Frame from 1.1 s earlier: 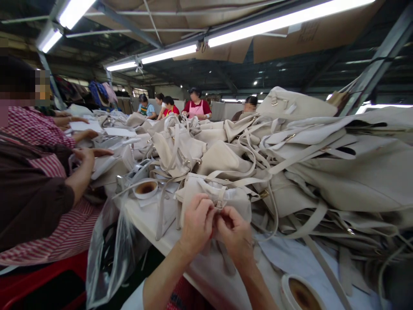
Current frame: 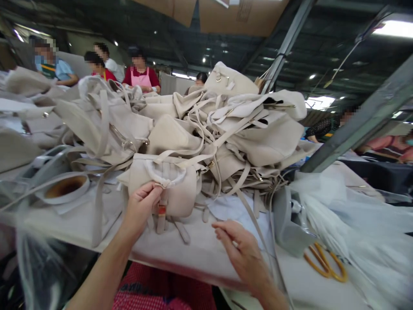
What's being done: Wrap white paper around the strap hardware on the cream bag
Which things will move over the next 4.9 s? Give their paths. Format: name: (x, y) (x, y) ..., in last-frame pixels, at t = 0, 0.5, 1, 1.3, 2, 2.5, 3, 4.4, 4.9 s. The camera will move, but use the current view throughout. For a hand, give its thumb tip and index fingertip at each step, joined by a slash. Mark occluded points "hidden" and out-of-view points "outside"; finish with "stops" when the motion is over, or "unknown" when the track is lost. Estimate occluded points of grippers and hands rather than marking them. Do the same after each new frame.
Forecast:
cream handbag with strap tag: (163, 185) (163, 183) (162, 184) (162, 184) (162, 185) (161, 185) (161, 185) (155, 206) (154, 207)
white wrapping paper sheet: (231, 209) (231, 209) (231, 209) (222, 207) (225, 207) (223, 206) (223, 207) (228, 217) (322, 204)
left hand: (163, 187)/(159, 198) (162, 187)/(158, 198) (166, 191)/(169, 188) (166, 191)/(169, 188) (166, 190)/(168, 188) (166, 191)/(168, 188) (168, 193)/(168, 187) (223, 216)/(218, 206) (212, 216)/(215, 201)
right hand: (218, 231)/(211, 232) (230, 218)/(227, 220) (228, 214)/(229, 217) (228, 210)/(237, 219) (232, 215)/(235, 216) (225, 211)/(225, 219) (226, 210)/(225, 216) (223, 213)/(226, 217) (310, 222)/(295, 213)

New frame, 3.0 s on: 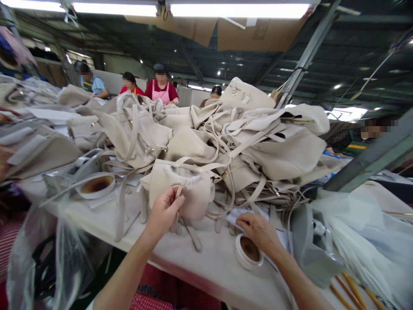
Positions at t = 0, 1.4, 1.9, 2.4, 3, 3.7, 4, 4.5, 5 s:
cream handbag with strap tag: (180, 189) (174, 208) (174, 209) (174, 209) (170, 218) (165, 223) (163, 227) (164, 225) (167, 219)
white wrapping paper sheet: (237, 217) (244, 226) (346, 224) outside outside outside outside outside outside
left hand: (186, 197)/(185, 192) (237, 227)/(232, 217) (226, 226)/(228, 211) (169, 305)/outside (173, 272)/(171, 279) (157, 292)/(140, 262) outside/(149, 288) outside/(161, 302) (168, 297)/(171, 284)
right hand: (239, 221)/(238, 228) (238, 223)/(240, 228) (334, 243)/(317, 232) (214, 282)/(208, 278) (194, 274)/(191, 257) (141, 282)/(140, 267) (139, 281)/(141, 269) (139, 276)/(143, 264) (146, 269)/(148, 261)

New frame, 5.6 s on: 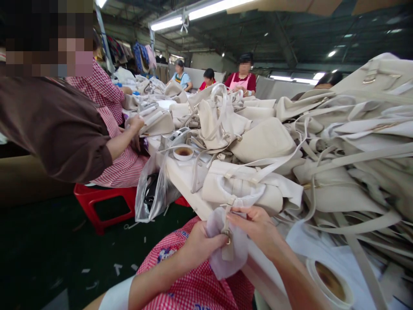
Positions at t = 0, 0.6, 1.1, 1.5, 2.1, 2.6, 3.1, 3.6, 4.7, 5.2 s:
cream handbag with strap tag: (244, 189) (245, 187) (244, 189) (245, 187) (244, 188) (242, 187) (243, 187) (240, 186) (230, 182) (243, 187)
white wrapping paper sheet: (227, 244) (236, 247) (244, 239) (252, 236) (238, 234) (223, 240) (218, 239) (219, 237) (214, 224) (219, 221)
small piece of clear tape: hidden hidden hidden hidden hidden hidden hidden hidden outside (318, 286)
left hand: (230, 240)/(231, 238) (218, 230)/(221, 228) (243, 218)/(241, 216) (246, 217)/(242, 216) (234, 209)/(237, 211) (229, 220)/(223, 226) (220, 213)/(221, 215) (225, 220)/(224, 219) (219, 212)/(213, 201) (226, 208)/(224, 213)
right hand: (225, 214)/(224, 217) (227, 211)/(225, 212) (254, 245)/(242, 225) (233, 264)/(235, 243) (237, 261)/(230, 244) (233, 228)/(232, 216) (226, 212)/(224, 212) (226, 215)/(220, 210) outside (317, 288)/outside

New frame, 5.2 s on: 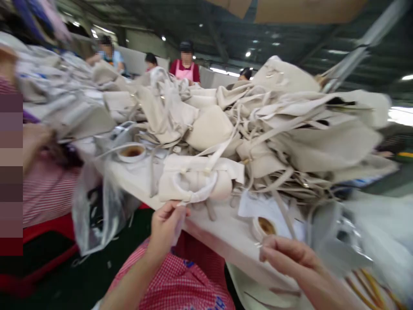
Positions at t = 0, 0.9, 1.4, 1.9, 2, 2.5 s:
white wrapping paper sheet: (179, 224) (171, 224) (168, 264) (164, 274) (161, 274) (163, 285)
small piece of clear tape: (259, 245) (173, 217) hidden hidden hidden hidden
left hand: (184, 207)/(183, 212) (175, 228)/(173, 213) (175, 224)/(168, 228) (177, 236)/(178, 219) (177, 238)/(179, 219) (182, 244)/(185, 231)
right hand: (259, 249)/(262, 266) (173, 218)/(184, 228) (172, 219)/(170, 212) (171, 225)/(167, 223) (173, 224)/(168, 222) (178, 225)/(172, 217)

